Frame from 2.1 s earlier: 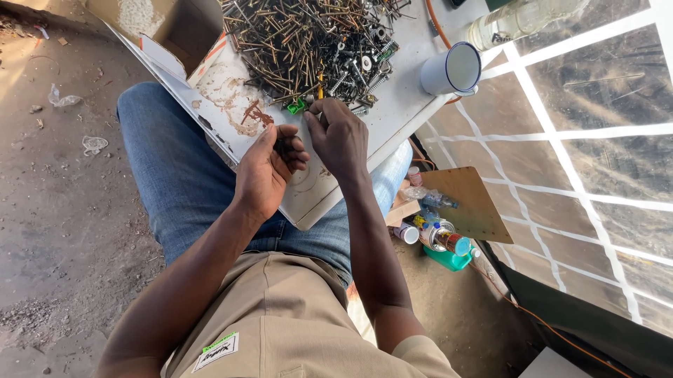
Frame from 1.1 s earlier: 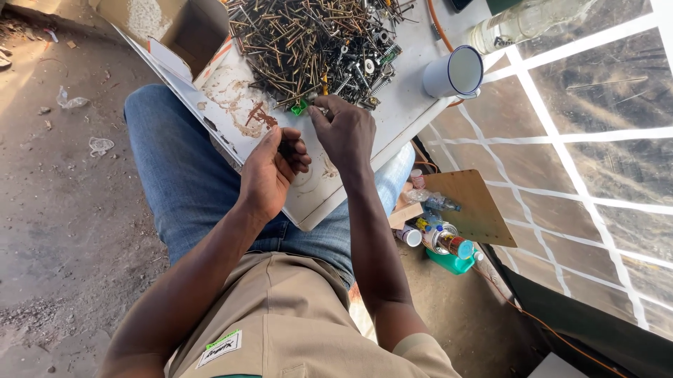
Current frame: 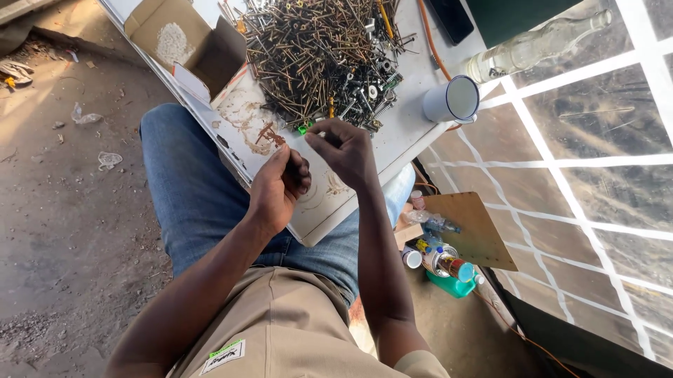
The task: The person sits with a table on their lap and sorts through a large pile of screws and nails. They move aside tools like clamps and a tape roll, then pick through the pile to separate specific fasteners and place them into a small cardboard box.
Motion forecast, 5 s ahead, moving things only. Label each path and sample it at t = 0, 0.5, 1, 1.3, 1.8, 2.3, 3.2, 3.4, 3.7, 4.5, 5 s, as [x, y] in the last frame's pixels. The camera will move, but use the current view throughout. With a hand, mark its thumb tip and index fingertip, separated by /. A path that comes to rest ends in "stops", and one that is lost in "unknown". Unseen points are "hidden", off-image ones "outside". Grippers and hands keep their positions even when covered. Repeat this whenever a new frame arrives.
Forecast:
small green plastic piece: [304, 129] [315, 127] [329, 125] stops
left hand: [281, 148]/[301, 162] [279, 148]/[296, 165] [280, 147]/[297, 163] [282, 146]/[304, 155] [279, 147]/[304, 155] [278, 146]/[306, 148] [281, 147]/[306, 145] [280, 146]/[304, 151] stops
right hand: [307, 138]/[306, 133] [303, 140]/[300, 127] [309, 139]/[320, 140] [325, 141]/[333, 144] [334, 148]/[339, 137] [311, 145]/[315, 143] [316, 159]/[318, 158] [343, 133]/[344, 132] [339, 128]/[346, 118] [356, 114]/[351, 111] [336, 131]/[344, 129]

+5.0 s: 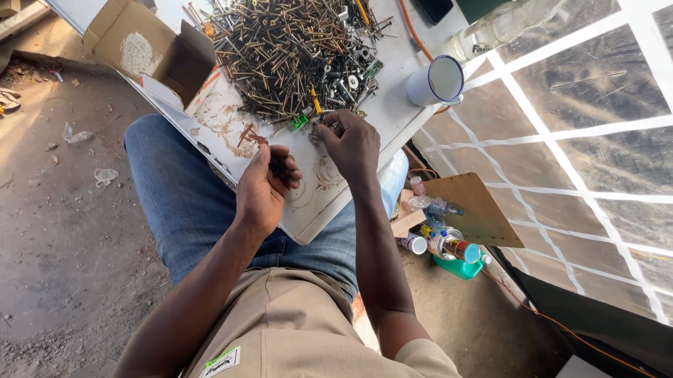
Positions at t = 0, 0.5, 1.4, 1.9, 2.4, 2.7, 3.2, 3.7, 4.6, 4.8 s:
right hand: [317, 127]/[326, 123] [323, 120]/[320, 122] [322, 91]/[326, 94] [303, 115]/[303, 114] [311, 112]/[310, 107] [323, 113]/[323, 111] [319, 133]/[325, 129] [317, 137]/[320, 134] [310, 99]/[311, 102] [320, 98]/[321, 101]

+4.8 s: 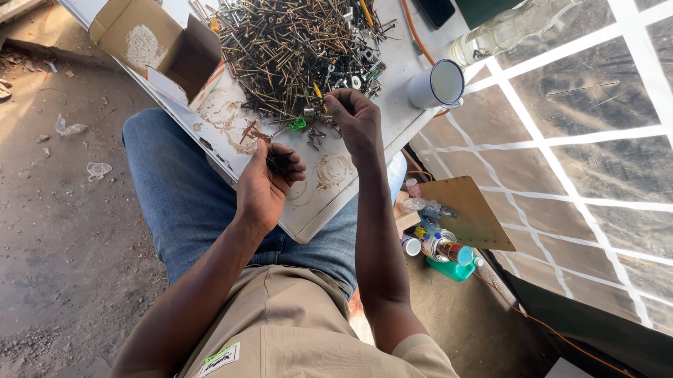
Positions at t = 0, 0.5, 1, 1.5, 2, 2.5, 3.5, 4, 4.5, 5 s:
handful of black screws: [278, 162] [278, 163] [280, 160] [277, 164] [267, 177] [281, 169] [285, 161] stops
short yellow pencil: [320, 97] [334, 104] [337, 126] [337, 126] [337, 126] [335, 138] [331, 158] stops
left hand: [257, 143]/[285, 151] [258, 143]/[283, 151] [259, 142]/[288, 147] [258, 142]/[283, 155] [262, 146]/[275, 170] [268, 144]/[292, 148] [268, 138]/[297, 142] stops
right hand: [325, 97]/[325, 100] [342, 97]/[343, 99] [298, 139]/[305, 133] [277, 150]/[284, 132] [346, 125]/[350, 117] [339, 128]/[345, 122] [335, 138]/[338, 130] [337, 129]/[340, 121] [338, 128]/[342, 130] [336, 123]/[339, 111]

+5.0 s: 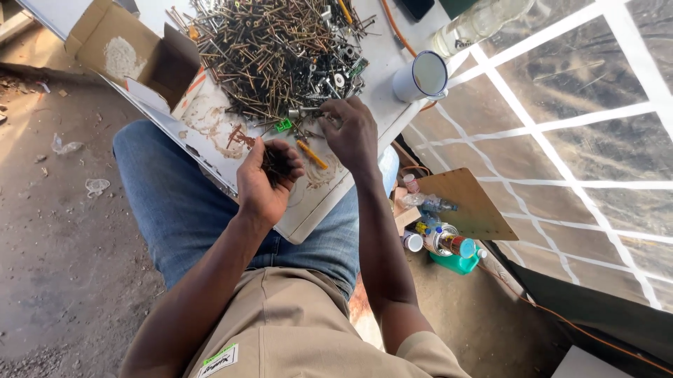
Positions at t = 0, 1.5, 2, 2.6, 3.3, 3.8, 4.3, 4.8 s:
right hand: [320, 122]/[322, 110] [321, 115]/[324, 110] [295, 135]/[296, 127] [309, 126]/[307, 117] [314, 130]/[317, 129] [308, 129]/[309, 129] [294, 96]/[303, 99] [298, 108]/[300, 108]

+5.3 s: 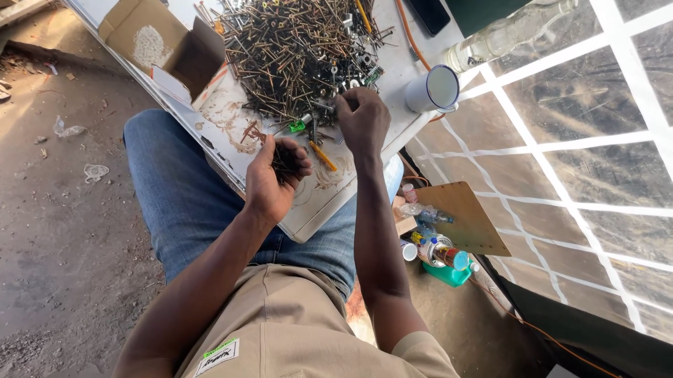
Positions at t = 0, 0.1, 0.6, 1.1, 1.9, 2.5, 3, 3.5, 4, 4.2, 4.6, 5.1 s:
right hand: [338, 99]/[342, 100] [338, 100]/[351, 92] [323, 128]/[325, 124] [283, 128]/[282, 120] [319, 119]/[315, 114] [304, 115]/[309, 106] [316, 113]/[307, 99] [305, 123]/[304, 118] [305, 120]/[306, 115] [305, 131]/[303, 123] [311, 112]/[304, 102] [313, 120]/[306, 110]

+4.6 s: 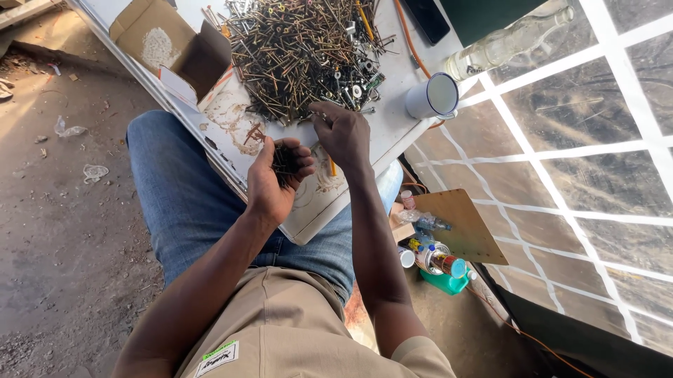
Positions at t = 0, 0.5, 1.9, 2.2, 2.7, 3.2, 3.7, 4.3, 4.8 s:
right hand: [315, 116]/[308, 106] [316, 124]/[310, 114] [320, 123]/[312, 113] [321, 123]/[318, 118] [309, 120]/[311, 109] [311, 129]/[309, 125] [300, 128]/[305, 126] [313, 140]/[315, 135] [315, 108]/[315, 90]

